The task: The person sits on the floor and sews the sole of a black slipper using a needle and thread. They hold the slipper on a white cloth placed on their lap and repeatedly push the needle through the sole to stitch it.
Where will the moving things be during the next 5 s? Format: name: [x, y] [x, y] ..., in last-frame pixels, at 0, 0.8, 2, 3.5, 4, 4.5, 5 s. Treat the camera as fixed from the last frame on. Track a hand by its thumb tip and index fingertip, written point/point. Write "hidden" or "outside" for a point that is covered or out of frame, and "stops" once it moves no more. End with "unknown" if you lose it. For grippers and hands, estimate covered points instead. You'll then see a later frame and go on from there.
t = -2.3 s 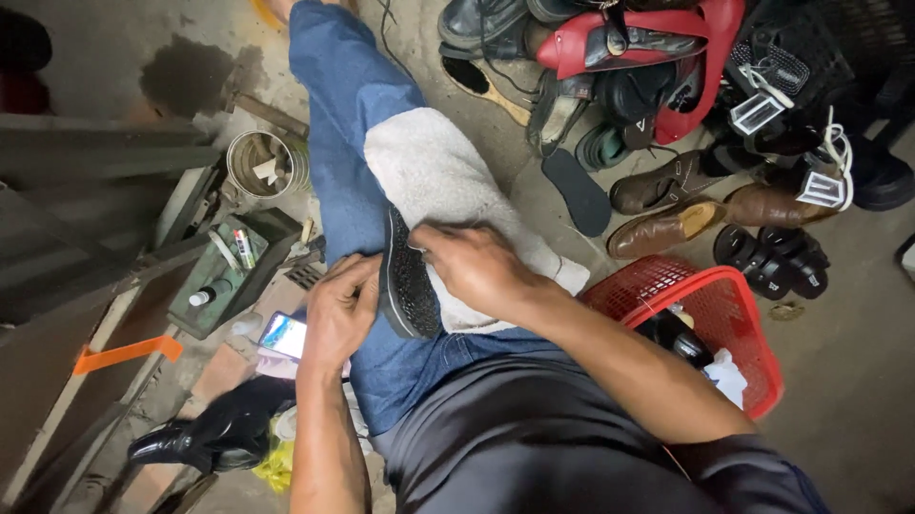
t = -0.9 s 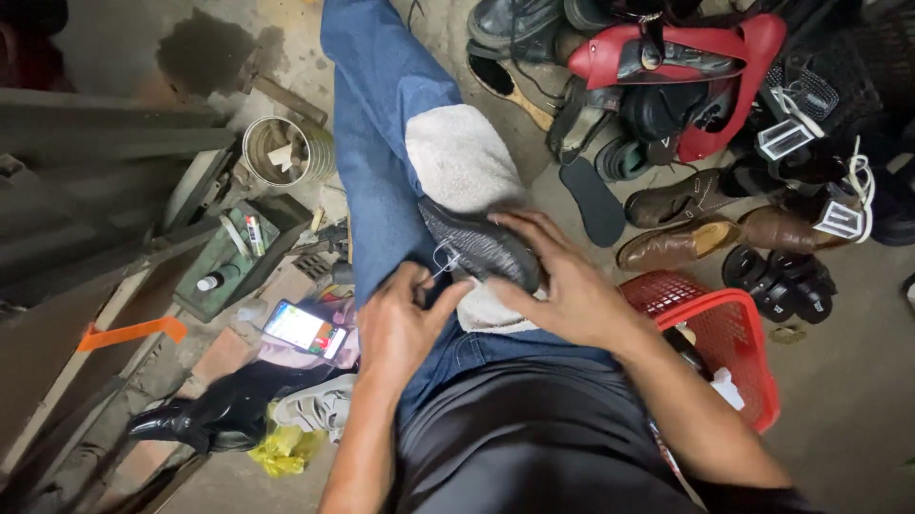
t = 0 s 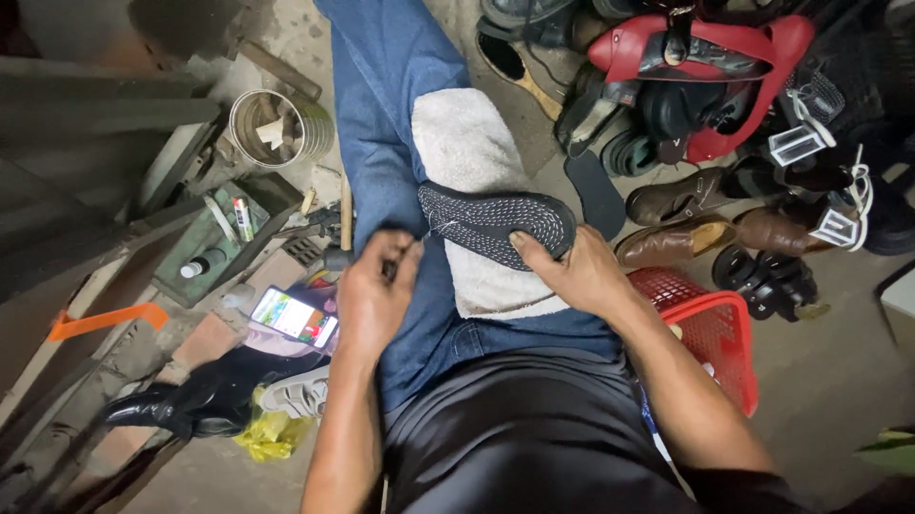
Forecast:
black slipper with white stitching: [496, 226] [495, 225] [488, 227] [482, 251] [469, 260] [448, 248] [466, 260]
sewing awl needle: [405, 254] [426, 249] [423, 254] [433, 279] [409, 273] [388, 269] [388, 273]
white thread: [433, 230] [445, 236] [443, 232] hidden hidden [624, 279] [650, 288]
left hand: [419, 252]/[411, 242] [433, 256]/[420, 271] [448, 253]/[452, 245] [456, 268]/[459, 261] [442, 268]/[442, 260] [414, 260]/[414, 255] [410, 268]/[408, 257]
right hand: [515, 235]/[537, 267] [511, 230]/[534, 268] [524, 289]/[549, 285] [524, 317]/[529, 274] [521, 224]/[518, 206] [476, 253]/[482, 240] [497, 336]/[484, 259]

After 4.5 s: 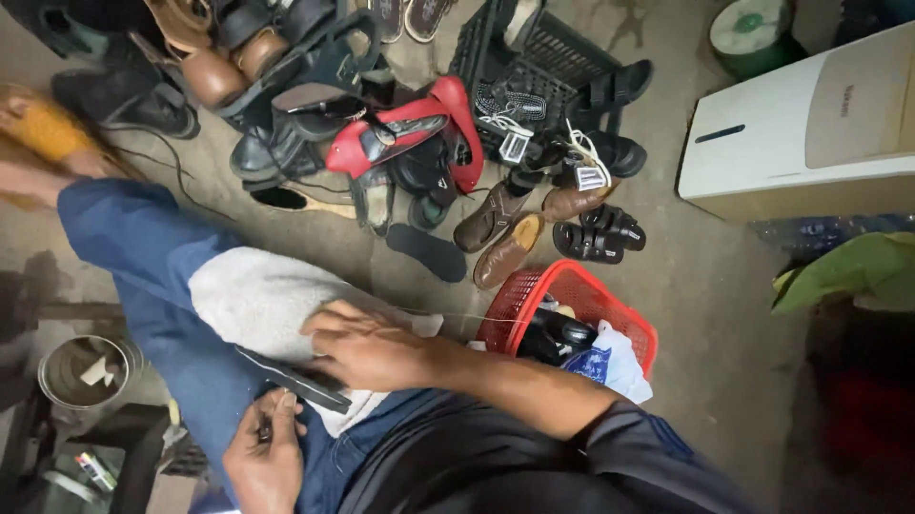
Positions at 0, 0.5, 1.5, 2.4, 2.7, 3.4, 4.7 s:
black slipper with white stitching: [290, 378] [290, 382] [323, 342] [329, 341] [326, 341] [328, 342] [294, 392]
sewing awl needle: [266, 427] [267, 431] [270, 420] [291, 388] [292, 388] [290, 388] hidden
white thread: [450, 316] [453, 313] [292, 368] hidden hidden hidden hidden
left hand: [287, 404]/[288, 399] [285, 414]/[282, 405] [288, 403]/[286, 390] [295, 422]/[303, 382] [300, 423]/[305, 384] [292, 425]/[301, 384] [270, 421]/[289, 393]
right hand: [317, 368]/[322, 354] [339, 428]/[318, 369] [360, 350]/[398, 333] [354, 331]/[384, 352] [350, 334]/[385, 357] [353, 337]/[384, 357] [308, 459]/[311, 386]

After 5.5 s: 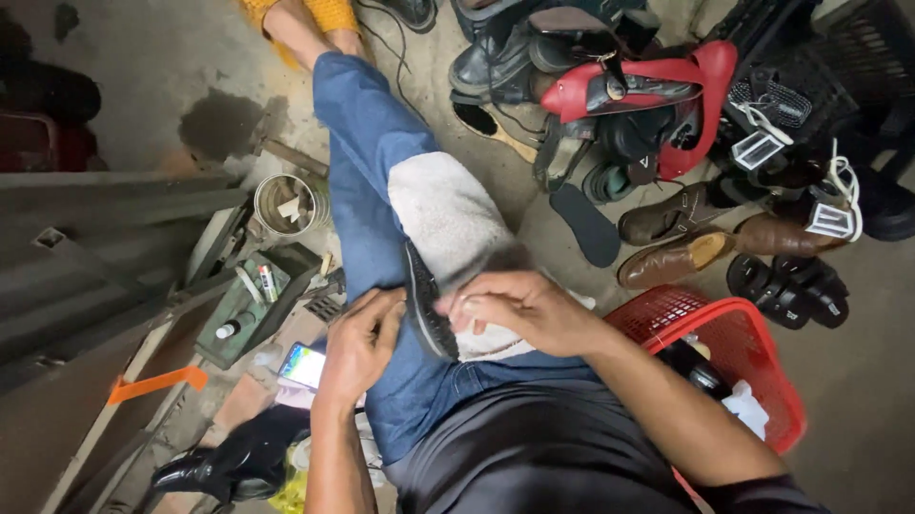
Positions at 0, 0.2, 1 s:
black slipper with white stitching: [427, 303] [437, 297] [436, 277]
left hand: [401, 304]/[413, 294] [412, 299]/[421, 294] [394, 300]/[394, 291]
right hand: [467, 305]/[450, 318] [462, 283]/[448, 268] [497, 287]/[463, 259]

